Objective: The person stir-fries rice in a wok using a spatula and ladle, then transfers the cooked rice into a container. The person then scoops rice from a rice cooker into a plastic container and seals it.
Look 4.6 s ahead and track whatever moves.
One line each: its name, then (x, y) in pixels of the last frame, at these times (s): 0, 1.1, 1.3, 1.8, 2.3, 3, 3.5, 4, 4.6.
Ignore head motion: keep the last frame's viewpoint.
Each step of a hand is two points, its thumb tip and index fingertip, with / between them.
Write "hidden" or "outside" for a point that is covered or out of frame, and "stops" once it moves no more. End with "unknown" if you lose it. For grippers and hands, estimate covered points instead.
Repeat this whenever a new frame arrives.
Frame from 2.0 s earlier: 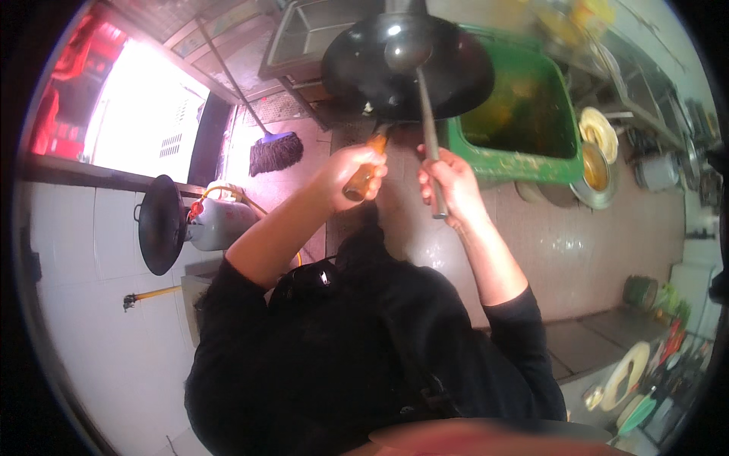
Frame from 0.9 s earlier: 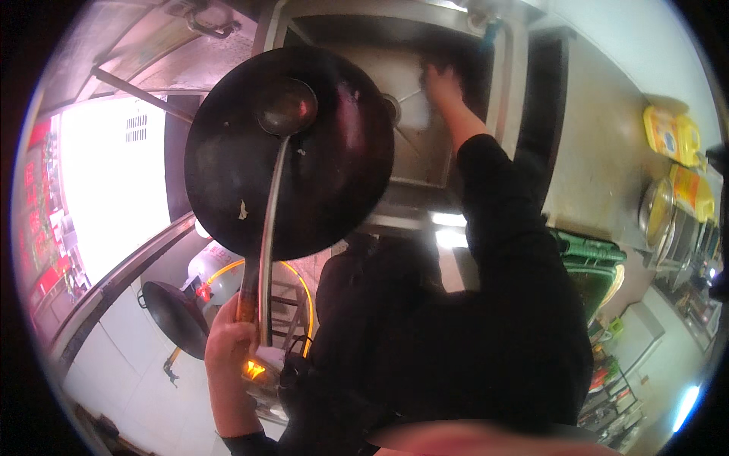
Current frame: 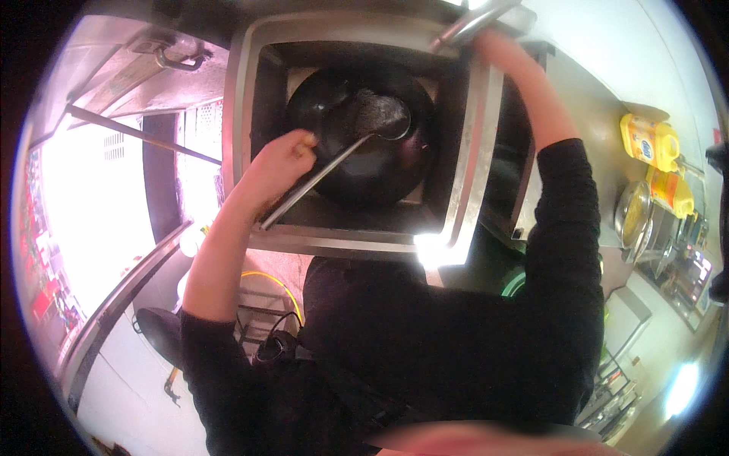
black wok with wooden handle: (360, 135) (355, 139) (355, 139) (355, 139) (355, 139) (355, 139) (355, 139) (355, 139) (347, 149)
long steel wok ladle: (336, 162) (336, 162) (341, 162) (335, 199) (330, 197) (295, 170) (272, 184) (272, 174) (303, 202)
left hand: (312, 158)/(310, 144) (395, 111)/(393, 114) (309, 180)/(307, 171) (331, 228)/(326, 221) (334, 223)/(334, 216) (281, 220)/(273, 212) (266, 238)/(260, 232) (269, 238)/(260, 232) (285, 245)/(282, 237)
right hand: (481, 44)/(475, 42) (453, 54)/(448, 52) (384, 54)/(372, 59) (348, 125)/(353, 109) (446, 157)/(458, 152) (355, 126)/(355, 112) (338, 153)/(332, 139) (309, 141)/(304, 122) (485, 40)/(484, 34)

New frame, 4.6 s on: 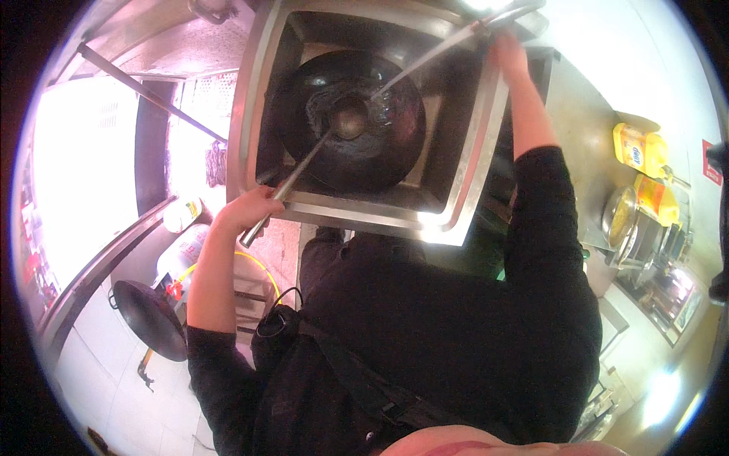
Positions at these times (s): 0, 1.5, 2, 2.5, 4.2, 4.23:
black wok with wooden handle: (351, 121) (325, 98) (358, 93) (119, 313) (209, 380) (209, 380)
long steel wok ladle: (305, 162) (292, 190) (306, 179) (190, 304) (233, 371) (233, 371)
left hand: (280, 208)/(276, 202) (281, 251)/(258, 222) (280, 256)/(260, 235) (255, 385)/(221, 375) (431, 351)/(432, 346) (428, 344)/(429, 339)
right hand: (493, 36)/(493, 31) (503, 38)/(502, 38) (499, 83)/(497, 86) (390, 179)/(392, 187) (275, 352)/(272, 349) (274, 352)/(272, 349)

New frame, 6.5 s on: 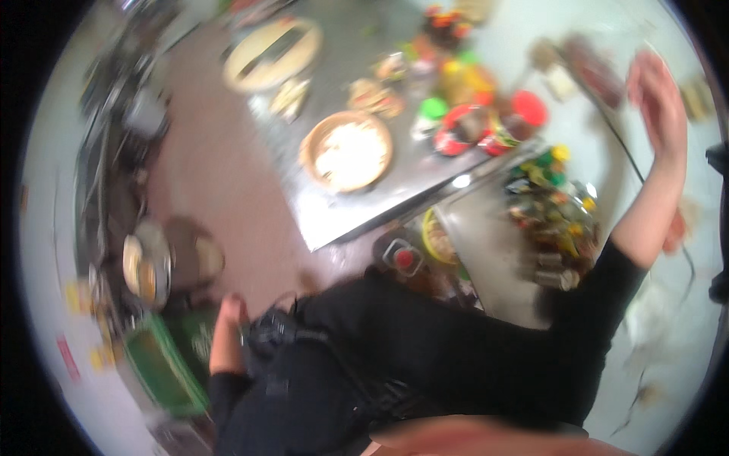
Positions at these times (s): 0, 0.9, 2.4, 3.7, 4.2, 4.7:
clear plastic food container: (290, 98) (310, 103) (218, 1) (170, 2) outside outside
left hand: (244, 304)/(244, 308) (174, 270)/(176, 266) (173, 43)/(177, 43) (147, 31)/(149, 32) (154, 15)/(155, 16) outside
right hand: (639, 73)/(628, 56) (322, 115)/(330, 114) (226, 5)/(227, 6) outside outside outside

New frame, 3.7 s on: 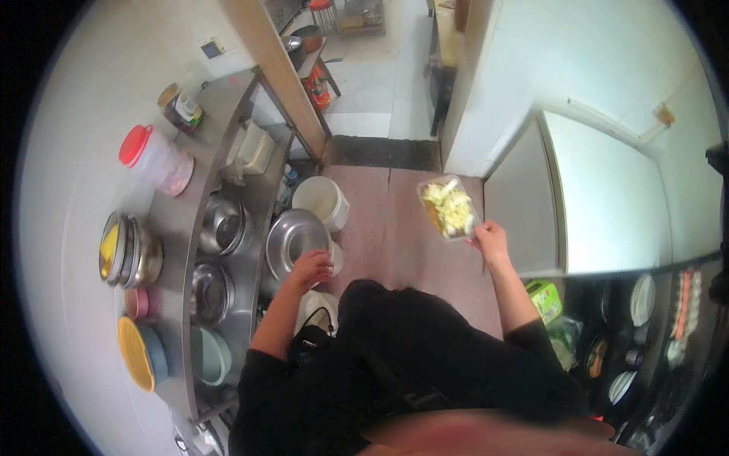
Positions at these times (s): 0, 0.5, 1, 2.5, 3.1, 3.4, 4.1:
clear plastic food container: (449, 209) (420, 81) (400, 19) outside (449, 2) stops
left hand: (325, 255)/(328, 255) (344, 105)/(346, 108) (392, 28)/(395, 35) outside (436, 3)/(437, 7) outside/(426, 2) outside/(431, 1)
right hand: (476, 229)/(478, 233) (440, 100)/(441, 102) (414, 32)/(414, 34) (433, 2)/(433, 2) (442, 9)/(441, 11) (452, 40)/(454, 43) (436, 15)/(438, 17)

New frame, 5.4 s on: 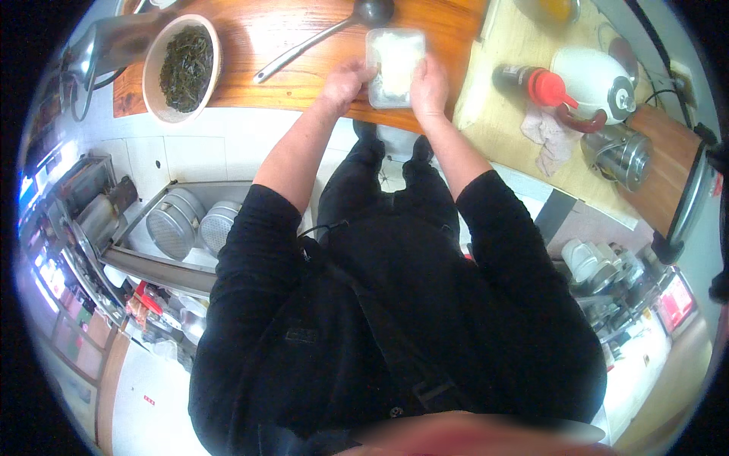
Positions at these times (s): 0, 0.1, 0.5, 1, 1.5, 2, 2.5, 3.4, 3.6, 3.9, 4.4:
pale pink cloth: (550, 137) (550, 137) (550, 137) (550, 137) (550, 137) (550, 137) (550, 128) (539, 173) (563, 183) (600, 197) (603, 191)
white electric kettle: (592, 87) (592, 87) (592, 87) (592, 87) (592, 87) (592, 87) (592, 87) (592, 87) (592, 87) (592, 87) (588, 115)
left hand: (376, 69)/(374, 70) (378, 69)/(374, 70) (374, 37)/(374, 41) (379, 77)/(376, 81) (377, 84)/(376, 85) (369, 87)/(367, 85) (380, 137)/(381, 134) (540, 142)/(546, 142) (576, 193)/(569, 178) (564, 127)/(551, 99) (555, 150)/(545, 144)
right hand: (419, 63)/(423, 56) (420, 61)/(424, 54) (417, 62)/(423, 53) (420, 59)/(427, 52) (425, 59)/(426, 60) (421, 60)/(421, 64) (545, 149)/(549, 145) (541, 166)/(551, 150) (559, 163)/(557, 152) (606, 191)/(609, 186) (647, 88)/(646, 81)

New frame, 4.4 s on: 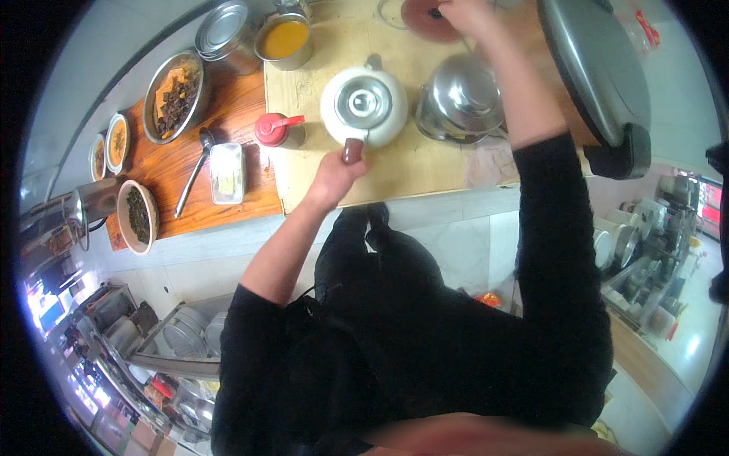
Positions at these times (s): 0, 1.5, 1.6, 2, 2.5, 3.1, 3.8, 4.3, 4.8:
white electric kettle: (363, 107) (343, 135) (344, 127) (359, 68) (386, 35) (376, 43) (379, 35) stops
round maroon kettle base: (431, 18) (387, 52) (376, 53) (403, 41) hidden hidden hidden hidden hidden
bottle with red cap: (277, 130) (277, 130) (277, 130) (277, 130) (277, 130) (277, 130) (278, 130) (210, 87) (206, 79)
lidded steel pot with carry handle: (460, 98) (460, 98) (460, 98) (460, 98) (460, 98) (460, 98) (459, 99) (454, 114) (366, 149)
left hand: (364, 164)/(359, 165) (335, 200)/(334, 195) (337, 189)/(332, 189) (354, 126)/(350, 132) (385, 61)/(377, 64) (369, 65)/(363, 61) (289, 135)/(261, 117) (221, 91)/(203, 81) (227, 91)/(208, 81)
right hand: (443, 12)/(444, 9) (411, 21)/(408, 33) (393, 5)/(402, 21) (449, 7)/(452, 5) (515, 167)/(515, 158) (504, 134)/(508, 122) (470, 134)/(476, 120) (475, 132)/(473, 131) (392, 165)/(388, 165)

